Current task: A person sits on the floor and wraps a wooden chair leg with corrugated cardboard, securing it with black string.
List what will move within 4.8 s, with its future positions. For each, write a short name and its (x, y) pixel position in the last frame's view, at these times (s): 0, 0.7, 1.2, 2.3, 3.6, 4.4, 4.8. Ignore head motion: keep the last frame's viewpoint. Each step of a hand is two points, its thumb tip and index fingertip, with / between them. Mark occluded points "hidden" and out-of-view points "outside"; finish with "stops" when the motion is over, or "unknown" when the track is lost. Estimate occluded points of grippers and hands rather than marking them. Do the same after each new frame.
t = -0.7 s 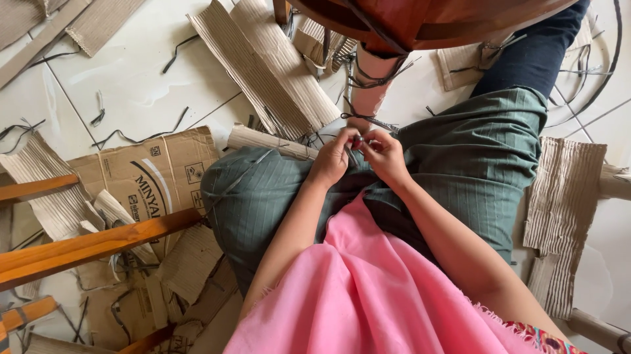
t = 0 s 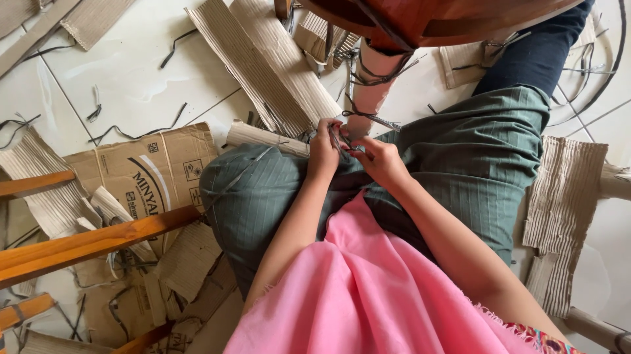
black string: (344, 145) (339, 139) (348, 145) (347, 127) (351, 136) stops
left hand: (338, 126)/(340, 125) (317, 122)/(313, 114) (336, 131)/(340, 133) (319, 92)/(318, 85) (344, 127)/(343, 125) (341, 125)/(347, 125) (340, 123)/(340, 121)
right hand: (357, 154)/(355, 143) (357, 156)/(354, 155) (362, 148)/(355, 144) (360, 150)/(364, 156) (354, 154)/(359, 158) (362, 151)/(366, 149) (366, 151)/(370, 152)

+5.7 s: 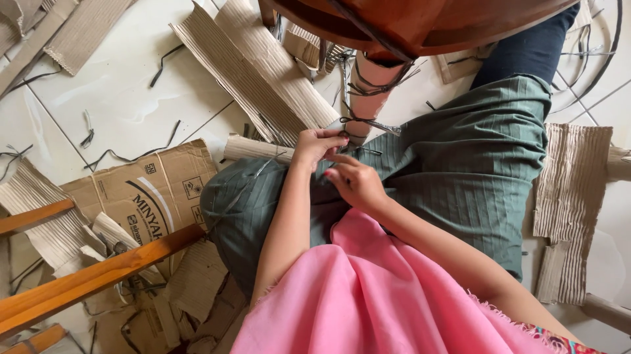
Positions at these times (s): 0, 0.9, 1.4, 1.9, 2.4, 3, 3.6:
black string: (352, 146) (344, 143) (346, 139) (343, 136) (344, 138) (342, 138) (338, 141)
right hand: (328, 171)/(334, 176) (345, 145)/(343, 141) (353, 143)/(352, 139) (348, 134)/(347, 132) (352, 139)/(346, 137) (344, 154)/(344, 143) (334, 154)/(333, 154)

